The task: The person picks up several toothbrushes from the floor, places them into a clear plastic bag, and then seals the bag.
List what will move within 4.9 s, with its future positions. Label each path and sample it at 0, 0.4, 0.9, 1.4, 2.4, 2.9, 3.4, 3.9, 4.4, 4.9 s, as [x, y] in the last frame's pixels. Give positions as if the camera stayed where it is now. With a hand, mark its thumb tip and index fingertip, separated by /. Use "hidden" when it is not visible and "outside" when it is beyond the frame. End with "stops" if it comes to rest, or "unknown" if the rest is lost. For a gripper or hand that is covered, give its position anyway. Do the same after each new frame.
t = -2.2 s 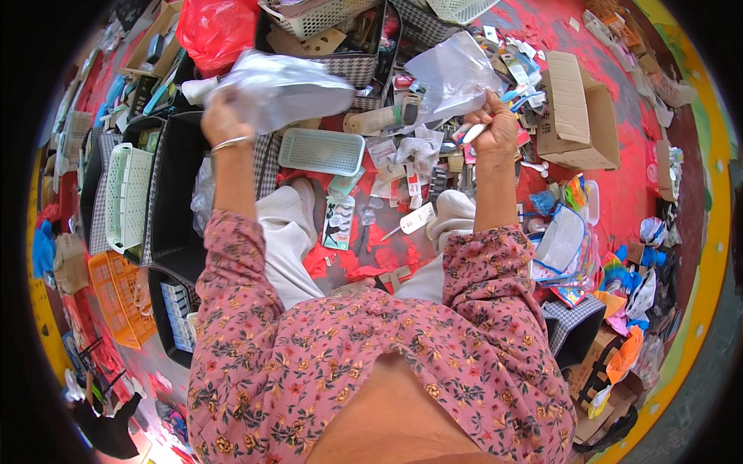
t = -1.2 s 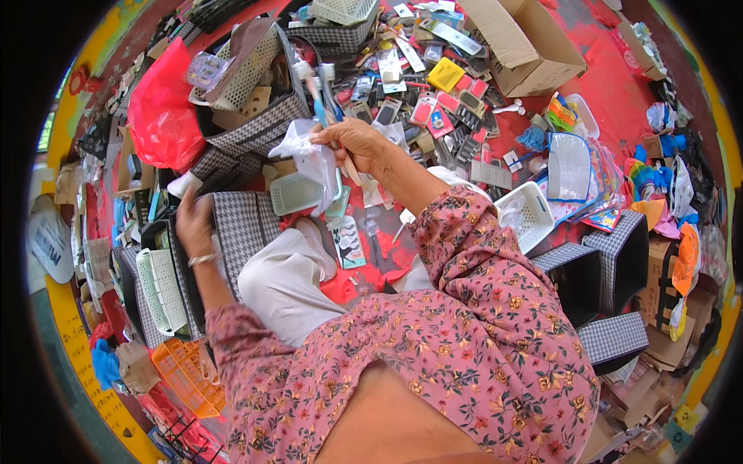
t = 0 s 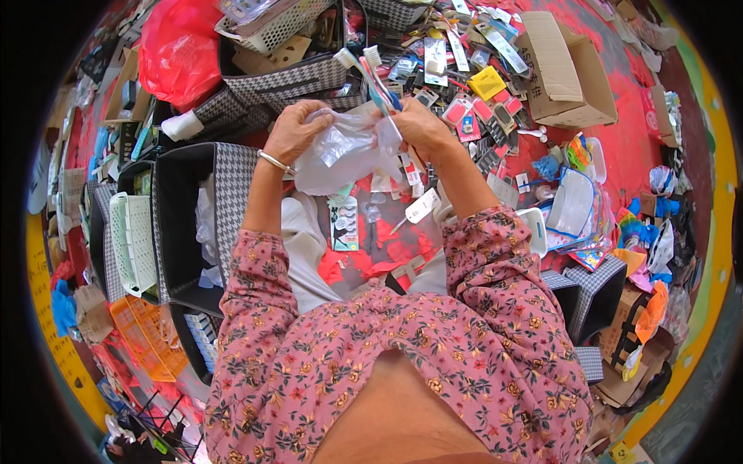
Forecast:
clear plastic bag with white label: [346, 148] [344, 138] [354, 128] [382, 137] [351, 93] [358, 101] [376, 131] [341, 125] [329, 112] [328, 99]
bunch of toothbrushes: [378, 93] [400, 84] [405, 83] [401, 77] [451, 91] [420, 79] [436, 68] [433, 76] [396, 100] [371, 133]
left hand: [329, 110]/[331, 115] [319, 96]/[325, 106] [301, 104]/[306, 101] [339, 98]/[352, 132] [287, 108]/[295, 103] [310, 99]/[324, 100] [352, 149]/[363, 109] [333, 138]/[336, 95] [322, 133]/[318, 93] [333, 130]/[324, 89]
right hand: [376, 125]/[373, 127] [388, 114]/[388, 114] [395, 113]/[393, 112] [377, 110]/[379, 110] [424, 91]/[426, 91] [393, 101]/[397, 86] [413, 92]/[419, 98] [412, 91]/[412, 85] [390, 100]/[386, 114] [365, 137]/[362, 150]

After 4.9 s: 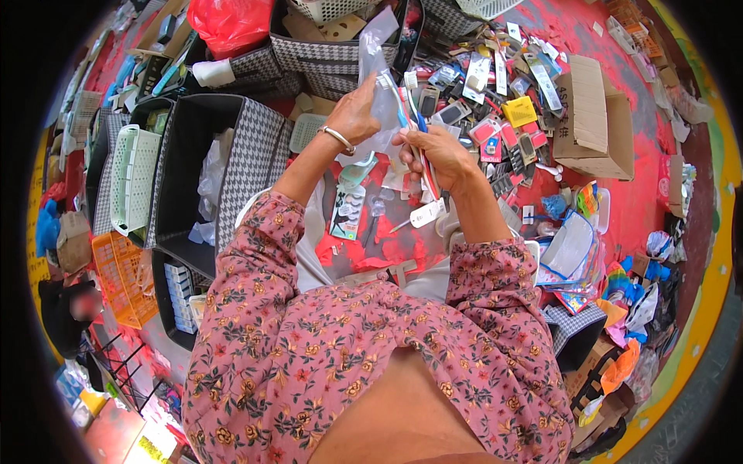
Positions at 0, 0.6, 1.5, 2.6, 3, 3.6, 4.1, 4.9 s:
clear plastic bag with white label: [376, 84] [384, 97] [402, 98] [421, 93] [448, 89] [462, 87] [397, 94] [387, 102]
bunch of toothbrushes: [413, 130] [402, 133] [426, 128] [442, 121] [445, 120] [456, 93] [412, 91] [403, 120]
left hand: [373, 116]/[375, 73] [372, 119]/[379, 71] [373, 118]/[386, 73] [399, 142]/[428, 94] [404, 144]/[442, 109] [398, 98]/[388, 57] [361, 66]/[387, 67] [364, 77]/[387, 77]
right hand: [406, 132]/[399, 144] [405, 145]/[408, 126] [417, 121]/[407, 116] [448, 97]/[439, 93] [456, 97]/[461, 95] [456, 89]/[453, 68] [414, 111]/[408, 102] [458, 91]/[450, 90]

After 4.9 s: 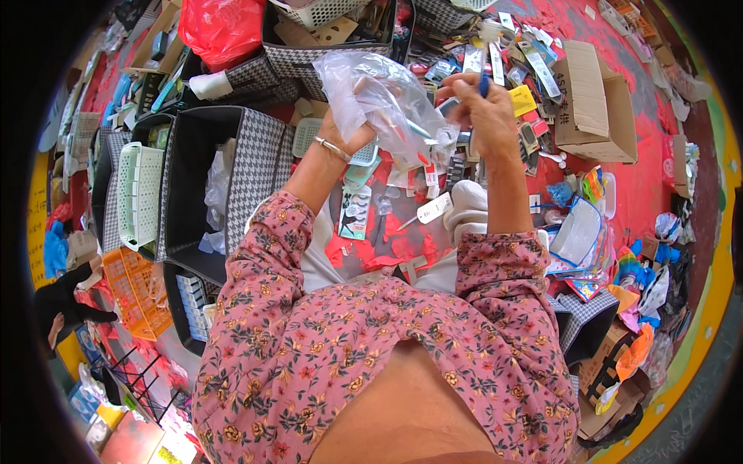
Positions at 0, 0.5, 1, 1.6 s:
clear plastic bag with white label: [383, 102] [396, 107] [377, 103] [410, 97]
bunch of toothbrushes: [401, 118] [397, 121] [375, 98] [387, 115]
dark blue toothbrush: [484, 79] [484, 77] [447, 95] [514, 84]
left hand: [359, 79]/[382, 78] [345, 82]/[365, 79] [324, 72]/[337, 67] [360, 82]/[365, 81]
right hand: [451, 86]/[444, 85] [450, 87]/[451, 94] [430, 121]/[440, 118] [482, 69]/[482, 71]

